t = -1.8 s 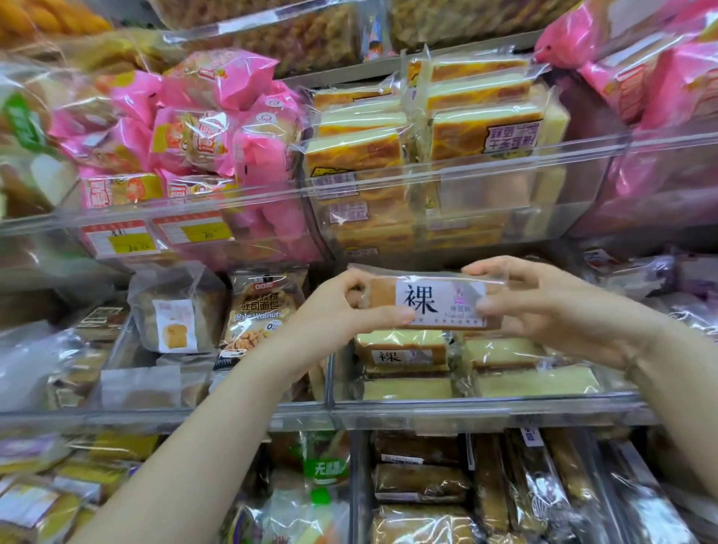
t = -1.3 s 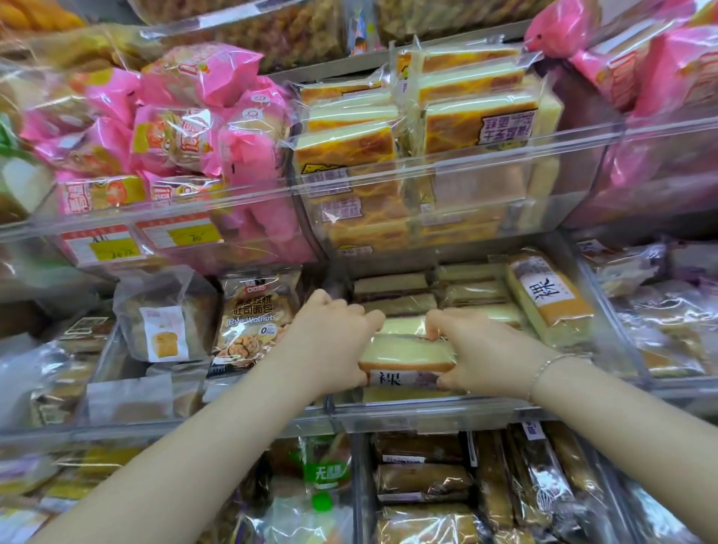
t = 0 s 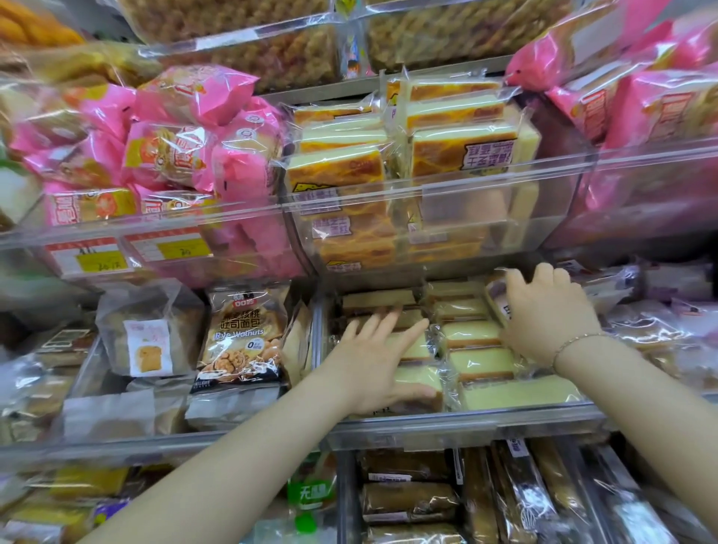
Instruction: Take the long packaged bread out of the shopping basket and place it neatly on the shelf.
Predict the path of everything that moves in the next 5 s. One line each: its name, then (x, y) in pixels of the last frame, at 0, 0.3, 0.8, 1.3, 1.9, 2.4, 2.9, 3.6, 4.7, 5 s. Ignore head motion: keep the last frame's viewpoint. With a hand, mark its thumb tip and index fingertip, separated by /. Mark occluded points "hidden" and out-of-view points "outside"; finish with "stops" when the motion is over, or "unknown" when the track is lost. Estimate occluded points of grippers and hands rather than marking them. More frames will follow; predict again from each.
long wrapped yellow cake bread: (406, 384) (408, 386) (399, 393) (399, 393) (370, 380) (389, 370) stops
long wrapped yellow cake bread: (510, 303) (473, 329) (432, 301) (408, 335) (441, 379) (430, 385) (377, 403) (382, 404) (394, 403) (397, 405)
left hand: (435, 392)/(426, 317) (433, 384)/(418, 318) (445, 315)/(449, 320) (408, 371)/(420, 308) (388, 390)/(396, 357) (380, 380)/(388, 352) (386, 376)/(389, 350) (375, 374)/(368, 362) (382, 404)/(385, 380) (381, 396)/(381, 390)
right hand: (505, 314)/(509, 281) (455, 344)/(477, 297) (415, 335)/(439, 303) (438, 348)/(416, 279) (472, 394)/(459, 349) (459, 392)/(442, 357) (388, 389)/(398, 386) (412, 398)/(415, 397) (409, 362)/(408, 361) (413, 357)/(412, 357)

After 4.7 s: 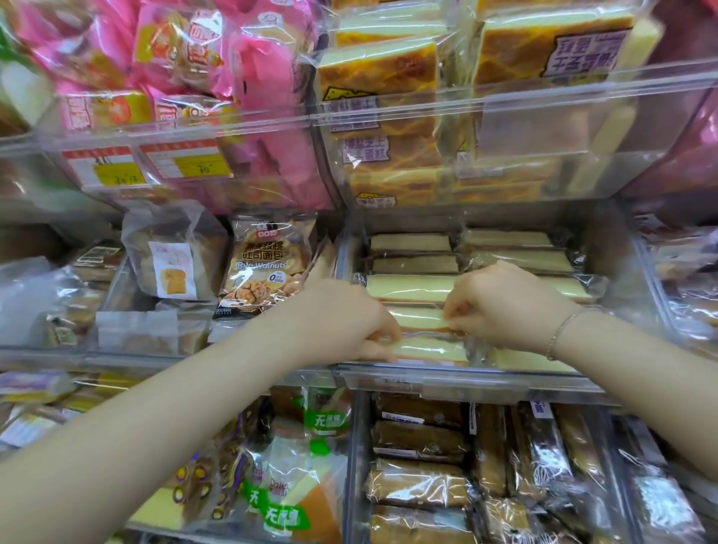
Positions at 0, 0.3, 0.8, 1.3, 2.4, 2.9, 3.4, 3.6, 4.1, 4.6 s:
long wrapped yellow cake bread: (539, 314) (539, 314) (539, 314) (539, 314) (539, 314) (539, 314) (539, 314) (539, 314) (539, 314) (559, 318)
left hand: (405, 351)/(409, 327) (404, 342)/(404, 336) (390, 323)/(384, 307) (381, 304)/(387, 308) (370, 248)/(381, 249) unknown
right hand: (438, 311)/(436, 311) (443, 307)/(441, 307) (435, 311)/(430, 304) (436, 307)/(424, 309) (452, 255)/(433, 251) (447, 252)/(438, 255) (449, 254)/(437, 254) (444, 255)/(431, 241) (544, 285)/(515, 266) (568, 305)/(561, 305)

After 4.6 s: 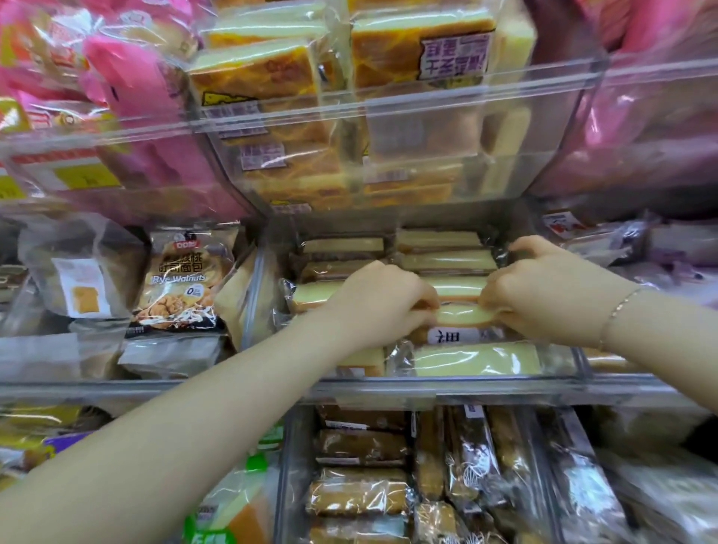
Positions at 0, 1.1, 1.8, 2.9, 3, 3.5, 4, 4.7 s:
long wrapped yellow cake bread: (447, 261) (447, 261) (447, 261) (447, 261) (456, 259) (442, 257) (439, 258) (427, 262)
left hand: (444, 309)/(442, 301) (437, 339)/(440, 332) (451, 369)/(428, 348) (427, 278)/(424, 278) (425, 270)/(425, 268) (412, 246)/(414, 249) (401, 244)/(403, 250) (418, 239)/(416, 232)
right hand: (486, 306)/(483, 305) (503, 333)/(502, 347) (490, 356)/(498, 338) (495, 260)/(491, 271) (497, 249)/(489, 259) (488, 235)/(476, 242) (485, 241)/(472, 242) (476, 248)/(469, 235)

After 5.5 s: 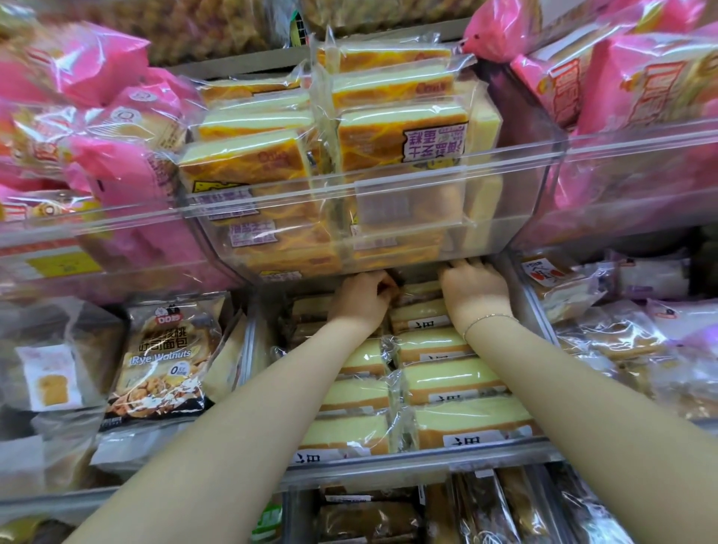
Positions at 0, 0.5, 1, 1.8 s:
left hand: (393, 286)/(396, 287) (354, 311)/(352, 286) (353, 311)/(353, 285) (396, 375)/(374, 322)
right hand: (451, 277)/(444, 270) (433, 308)/(432, 282) (422, 309)/(409, 287) (423, 351)/(414, 316)

